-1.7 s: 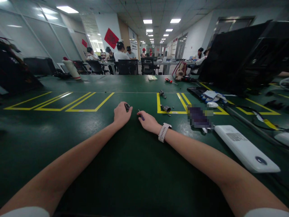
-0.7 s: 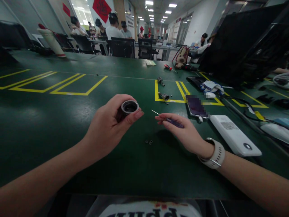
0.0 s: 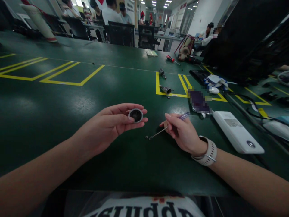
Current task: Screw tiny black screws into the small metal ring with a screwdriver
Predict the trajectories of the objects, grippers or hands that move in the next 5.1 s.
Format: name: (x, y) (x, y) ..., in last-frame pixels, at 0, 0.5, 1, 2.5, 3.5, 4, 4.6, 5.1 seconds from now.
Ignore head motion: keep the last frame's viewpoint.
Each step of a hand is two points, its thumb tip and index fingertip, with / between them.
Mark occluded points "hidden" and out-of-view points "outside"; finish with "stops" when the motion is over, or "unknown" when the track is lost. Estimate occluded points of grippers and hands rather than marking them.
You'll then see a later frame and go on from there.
small metal ring: (135, 116) (140, 121) (142, 125) (141, 126) (144, 126) (144, 130) stops
purple-handled screwdriver: (172, 125) (172, 134) (174, 164) (173, 125) (174, 160) (171, 159) (171, 162) (170, 163)
tiny black screw: (151, 136) (151, 135) (146, 127) hidden hidden hidden hidden hidden
tiny black screw: (150, 139) (150, 139) (150, 139) (150, 139) (147, 127) hidden hidden hidden
left hand: (135, 116)/(142, 109) (140, 125)/(146, 114) (144, 129)/(148, 119) (145, 128)/(147, 120) (147, 127)/(148, 118) (147, 129)/(151, 123) stops
right hand: (166, 114)/(172, 130) (158, 129)/(164, 143) (156, 159)/(160, 160) (164, 116)/(166, 130) (158, 154)/(162, 155) (152, 155)/(158, 154) (152, 158)/(157, 156) (151, 157)/(157, 157)

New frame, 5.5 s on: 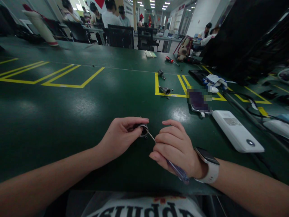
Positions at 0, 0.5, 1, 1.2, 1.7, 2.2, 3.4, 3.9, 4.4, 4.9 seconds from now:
small metal ring: (143, 130) (143, 129) (137, 122) (132, 111) (134, 106) (141, 116) (143, 128) (130, 109) (114, 87) (115, 92)
purple-handled screwdriver: (168, 160) (166, 160) (176, 146) (168, 129) (171, 132) (177, 146) (168, 152) (166, 144) (146, 95) (131, 96)
tiny black screw: (146, 137) (146, 137) (146, 137) (146, 137) (151, 140) (149, 121) hidden hidden hidden hidden
left hand: (146, 128)/(150, 122) (145, 129)/(150, 121) (141, 120)/(143, 113) (137, 115)/(135, 105) (136, 109)/(137, 103) (143, 120)/(141, 110) (146, 127)/(149, 122) (138, 117)/(137, 101) (121, 92)/(115, 87) (123, 93)/(118, 94)
right hand: (149, 154)/(155, 153) (149, 156)/(155, 154) (162, 141)/(159, 147) (161, 121)/(161, 136) (158, 125)/(164, 142) (165, 143)/(163, 148) (151, 149)/(153, 150) (154, 144)/(151, 145) (142, 89)/(137, 96) (124, 97)/(122, 97)

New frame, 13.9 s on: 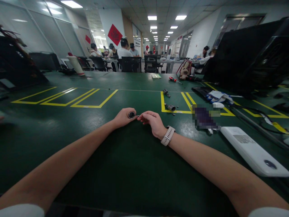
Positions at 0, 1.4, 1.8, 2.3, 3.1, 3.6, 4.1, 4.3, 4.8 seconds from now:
right hand: (143, 115)/(141, 118) (145, 115)/(143, 120) (145, 117)/(143, 121) (144, 115)/(142, 119) (137, 118)/(135, 120) (141, 115)/(137, 116) stops

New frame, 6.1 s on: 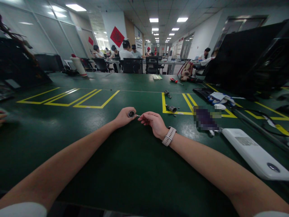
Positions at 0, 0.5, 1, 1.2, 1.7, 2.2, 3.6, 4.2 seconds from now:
right hand: (144, 115)/(142, 118) (144, 116)/(143, 119) (144, 117)/(142, 121) (143, 118)/(142, 122) (138, 119)/(136, 122) (137, 121)/(134, 121) (137, 121)/(135, 123) (142, 116)/(139, 118)

